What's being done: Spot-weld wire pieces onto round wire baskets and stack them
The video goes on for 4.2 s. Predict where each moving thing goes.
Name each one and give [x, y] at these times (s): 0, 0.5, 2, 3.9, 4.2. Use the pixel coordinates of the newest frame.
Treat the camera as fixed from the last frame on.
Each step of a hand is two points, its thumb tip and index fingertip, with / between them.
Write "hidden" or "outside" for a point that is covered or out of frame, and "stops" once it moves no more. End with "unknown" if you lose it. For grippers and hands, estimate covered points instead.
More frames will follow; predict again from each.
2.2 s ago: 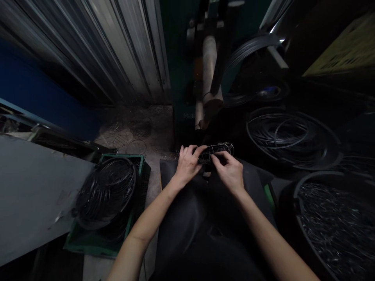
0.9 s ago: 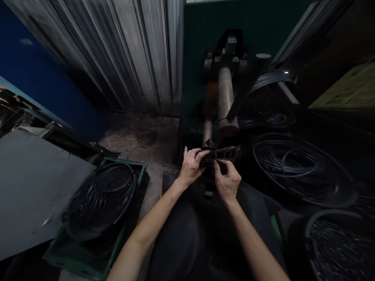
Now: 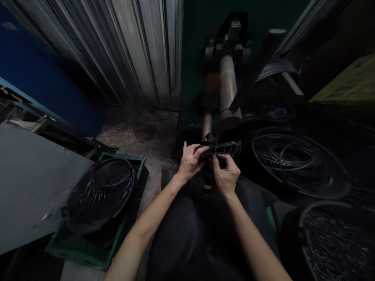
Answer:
round wire basket: [213, 150] [214, 151] [210, 148] [218, 189] [219, 188]
left hand: [203, 159]/[207, 147] [204, 160]/[207, 148] [204, 155]/[205, 143] [210, 196]/[207, 171] [209, 194]/[211, 176]

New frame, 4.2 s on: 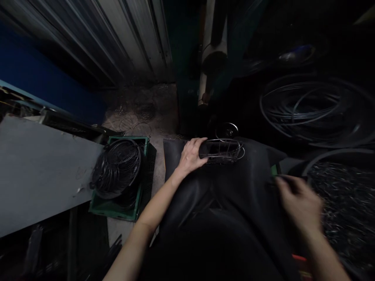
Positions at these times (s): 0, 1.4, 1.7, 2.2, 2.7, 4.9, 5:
round wire basket: [216, 151] [206, 116] [205, 114] [205, 114] [201, 112] [214, 156] [216, 155]
left hand: [207, 157]/[207, 140] [200, 128]/[200, 111] [200, 126]/[201, 109] [200, 124]/[200, 107] [199, 123]/[199, 106] [203, 163]/[202, 137] [205, 165]/[208, 141]
right hand: [285, 181]/[283, 182] [208, 122]/[208, 121] [209, 120]/[208, 119] [208, 119]/[208, 118] [207, 117]/[207, 117] unknown

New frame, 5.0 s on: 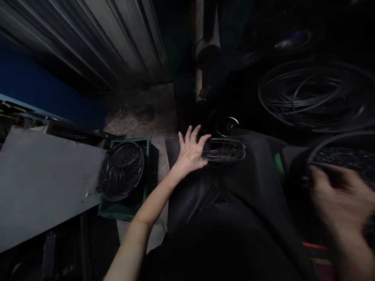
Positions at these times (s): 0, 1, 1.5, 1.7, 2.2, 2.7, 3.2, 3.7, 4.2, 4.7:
round wire basket: [217, 150] [205, 129] [202, 115] [202, 112] [202, 108] [199, 106] [202, 105] [204, 106] [201, 106] [198, 109]
left hand: [207, 160]/[208, 137] [202, 137]/[202, 121] [199, 126]/[197, 110] [200, 123]/[197, 107] [200, 120]/[197, 103] [199, 118]/[196, 101] [200, 115]/[196, 101] [200, 116]/[195, 99] [166, 87]/[163, 78] [187, 94]/[190, 96]
right hand: [309, 169]/[313, 163] [208, 130]/[208, 131] [205, 119]/[206, 120] [205, 116]/[207, 117] [205, 112]/[206, 113] [204, 111]/[204, 112] [206, 109]/[205, 111] [247, 115]/[248, 113] [269, 130]/[267, 130] [275, 138]/[272, 138]

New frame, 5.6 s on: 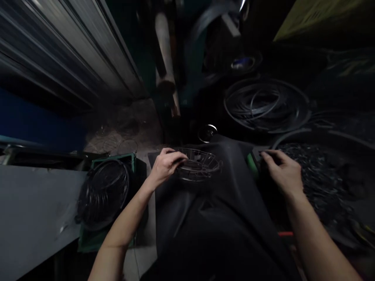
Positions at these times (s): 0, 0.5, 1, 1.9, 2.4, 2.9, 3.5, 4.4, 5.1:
round wire basket: [196, 164] [192, 177] [189, 188] [192, 188] [192, 187] [163, 170] [144, 148] [152, 162] [203, 160]
right hand: [263, 155]/[260, 155] [218, 153]/[216, 153] [231, 159]/[230, 156] [200, 161]/[203, 158] [200, 158]/[204, 158] [189, 141]/[190, 141] [177, 124]/[177, 126] [189, 141]/[190, 143] unknown

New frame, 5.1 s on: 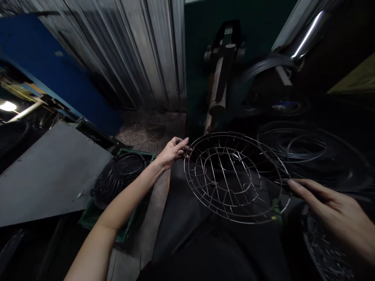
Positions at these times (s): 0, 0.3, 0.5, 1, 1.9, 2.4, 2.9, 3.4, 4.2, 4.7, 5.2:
round wire basket: [233, 176] [237, 175] [241, 174] [246, 170] [231, 174] [222, 167] [231, 154] [240, 141] [227, 150] [222, 158] [213, 155]
left hand: [189, 138]/[183, 143] [191, 134]/[186, 141] [194, 132]/[189, 139] [203, 126]/[196, 132] [190, 130]/[182, 135] [181, 128]/[175, 133] unknown

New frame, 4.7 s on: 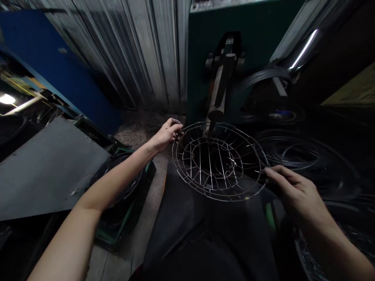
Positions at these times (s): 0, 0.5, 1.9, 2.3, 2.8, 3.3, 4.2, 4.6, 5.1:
round wire basket: [218, 162] [210, 158] [204, 157] [204, 156] [206, 157] [205, 157] [223, 163] [220, 166] [233, 197]
left hand: [182, 125]/[179, 124] [183, 121]/[183, 123] [182, 117]/[181, 120] [178, 116]/[177, 117] [177, 114]/[176, 115] [184, 114]/[183, 117] [186, 137]/[184, 140] [192, 151]/[189, 152] [196, 184]/[194, 185]
right hand: [261, 171]/[264, 176] [268, 162]/[265, 168] [217, 126]/[215, 126] [216, 128]/[216, 126] [215, 127]/[215, 125] [218, 125]/[216, 123] [280, 210]/[272, 204] [256, 191]/[251, 190] [283, 209]/[279, 207]

